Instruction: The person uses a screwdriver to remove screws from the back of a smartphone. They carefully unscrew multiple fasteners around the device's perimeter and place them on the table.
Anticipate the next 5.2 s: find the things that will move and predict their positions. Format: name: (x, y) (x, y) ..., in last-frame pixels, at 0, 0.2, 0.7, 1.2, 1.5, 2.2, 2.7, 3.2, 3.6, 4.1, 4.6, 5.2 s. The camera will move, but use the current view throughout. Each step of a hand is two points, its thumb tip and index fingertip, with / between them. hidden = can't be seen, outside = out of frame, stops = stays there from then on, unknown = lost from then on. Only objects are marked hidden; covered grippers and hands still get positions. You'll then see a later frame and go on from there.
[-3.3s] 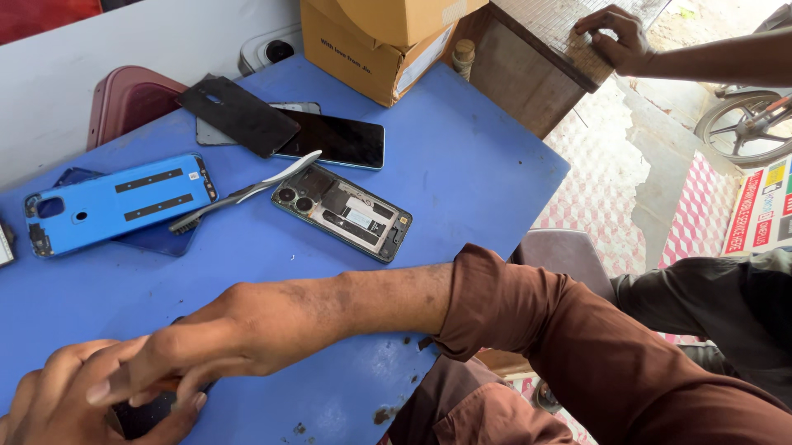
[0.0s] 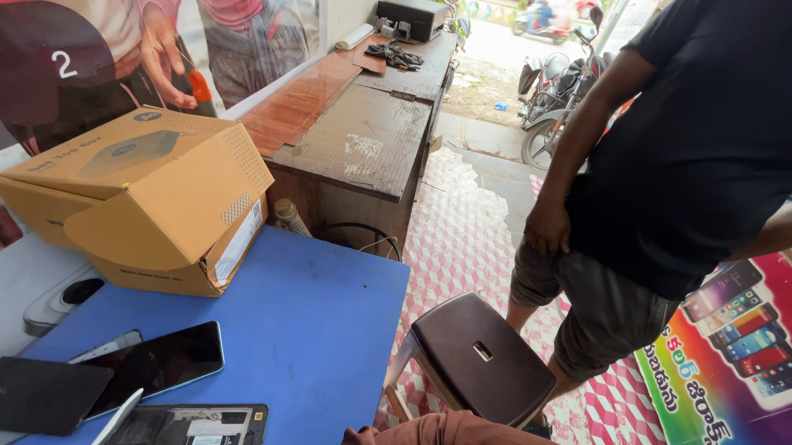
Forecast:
right hand: (308, 310)/(297, 295) (291, 367)/(278, 353) (273, 436)/(257, 424) outside outside outside outside outside outside outside outside outside

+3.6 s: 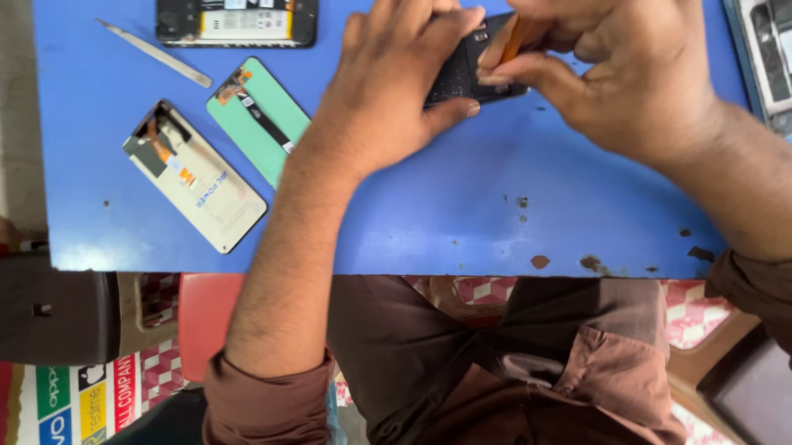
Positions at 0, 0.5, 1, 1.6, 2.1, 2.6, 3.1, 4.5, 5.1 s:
black smartphone with back cover removed: (460, 67) (475, 99) (451, 102) (451, 102) (451, 102) (461, 92) (418, 64) (430, 66) (428, 69)
orange precision screwdriver: (511, 43) (587, 15) (589, 54) (571, 36) (574, 37) (577, 11) (538, 12) outside (519, 3)
left hand: (472, 118)/(472, 14) (472, 144)/(464, 80) (505, 162)/(500, 140) (516, 135)/(507, 130) (507, 130)/(503, 126) (478, 131)/(462, 23) (429, 120)/(446, 13) (428, 136)/(466, 28) (425, 134)/(462, 28)
right hand: (497, 71)/(515, 42) (564, 44)/(562, 37) (604, 13)/(591, 31) (550, 58)/(571, 57) (563, 45)/(572, 45) outside outside outside/(512, 5) outside/(512, 11)

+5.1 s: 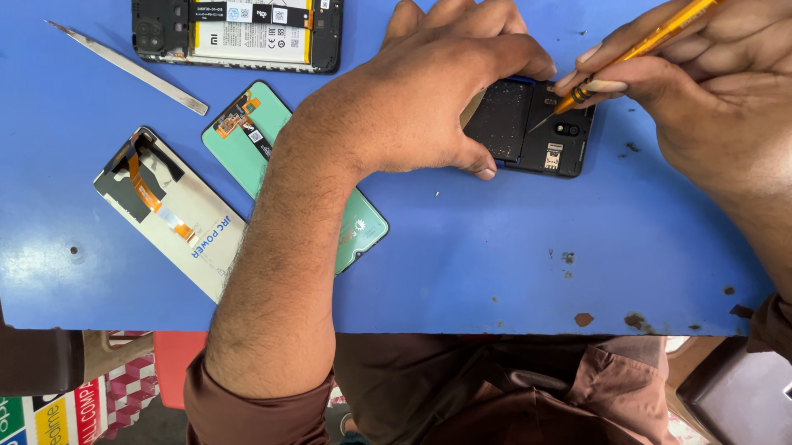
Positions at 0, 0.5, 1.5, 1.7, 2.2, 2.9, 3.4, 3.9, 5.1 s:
orange precision screwdriver: (622, 59) (628, 56) (620, 75) (605, 78) (575, 89) (598, 60) (584, 77) (605, 67) (578, 83)
right hand: (624, 50)/(611, 66) (626, 50)/(614, 67) (588, 90)/(654, 6) (576, 101)/(613, 25) (571, 104)/(586, 21) (586, 96)/outside (559, 106)/(643, 5) (572, 98)/(664, 20) (569, 110)/(632, 49)

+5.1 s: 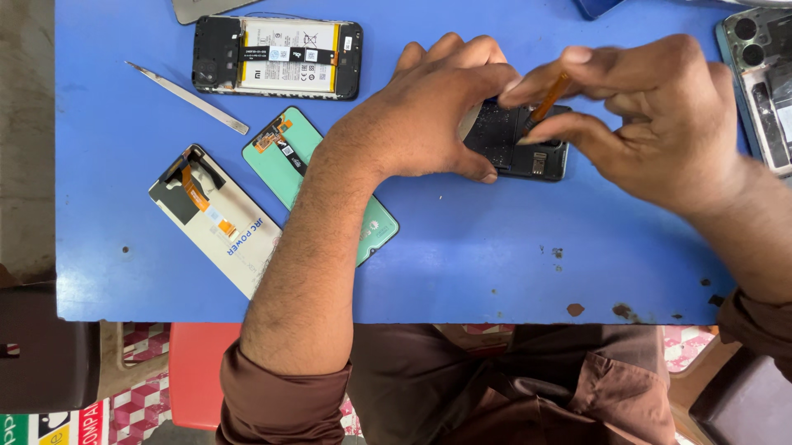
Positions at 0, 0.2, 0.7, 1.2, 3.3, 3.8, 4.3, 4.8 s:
black smartphone with back cover removed: (497, 138) (495, 134) (495, 134) (497, 134) hidden (462, 145) stops
orange precision screwdriver: (547, 101) (548, 111) (553, 101) (554, 112) hidden (506, 111) (522, 112) (672, 31)
left hand: (481, 189)/(516, 105) (481, 188)/(520, 106) (483, 187)/(523, 93) (483, 188)/(522, 102) (496, 188)/(479, 149) (450, 195)/(460, 97) (459, 204)/(472, 105) (461, 200)/(470, 103)
right hand: (543, 124)/(582, 73) (537, 122)/(569, 77) (536, 127)/(580, 65) (537, 131)/(582, 83) (336, 97)/(336, 71) (488, 118)/(518, 69) (510, 126)/(541, 72) (690, 11)/(687, 24)

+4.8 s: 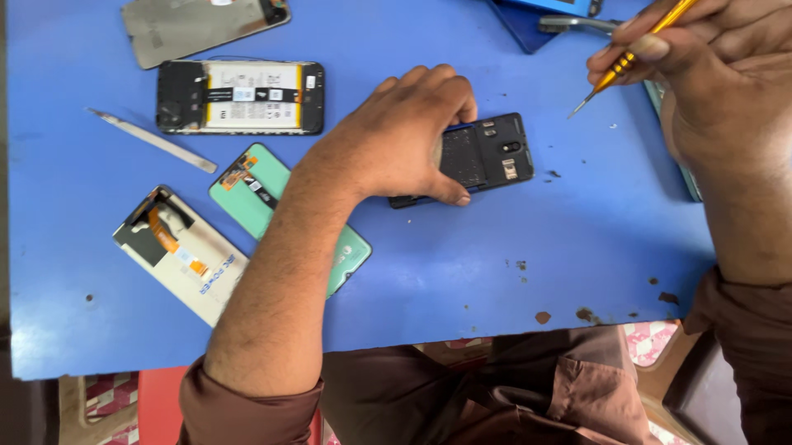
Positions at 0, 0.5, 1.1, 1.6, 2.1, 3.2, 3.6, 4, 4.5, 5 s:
orange precision screwdriver: (629, 57) (636, 110) (623, 115) (624, 112) (620, 103) (527, 126) (527, 128) (524, 131) (520, 141) (519, 146)
right hand: (641, 41)/(639, 51) (628, 105)/(694, 61) (610, 113)/(669, 64) (620, 103)/(681, 61) (601, 102)/(603, 100) (520, 138)/(552, 74) (520, 141)/(546, 78) (518, 145)/(544, 86) (516, 165)/(531, 101) (509, 166)/(517, 110)

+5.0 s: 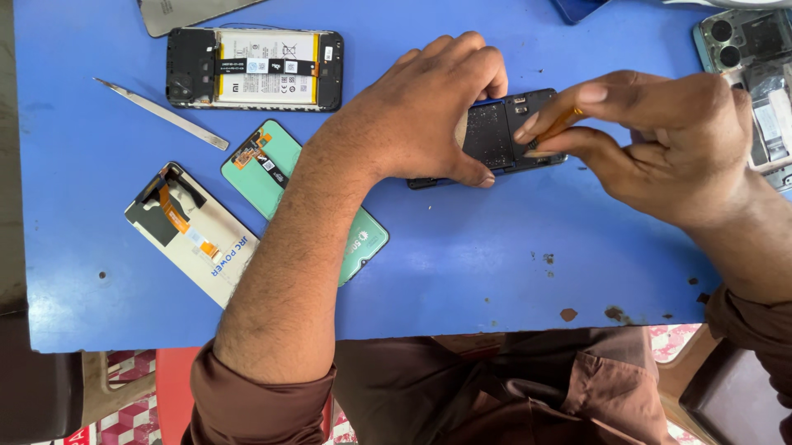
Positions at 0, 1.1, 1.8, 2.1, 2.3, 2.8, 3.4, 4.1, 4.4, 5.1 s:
orange precision screwdriver: (556, 127) (561, 124) (565, 120) (564, 112) (556, 132) (544, 145) (556, 125) (563, 129) (555, 133) (562, 116)
right hand: (541, 149)/(558, 86) (536, 152)/(575, 82) (538, 156)/(587, 80) (538, 147)/(593, 76) (534, 159)/(579, 96) (537, 157)/(556, 109) (534, 151)/(572, 94) (546, 136)/(574, 91) (540, 146)/(567, 92) (551, 113)/(591, 72)

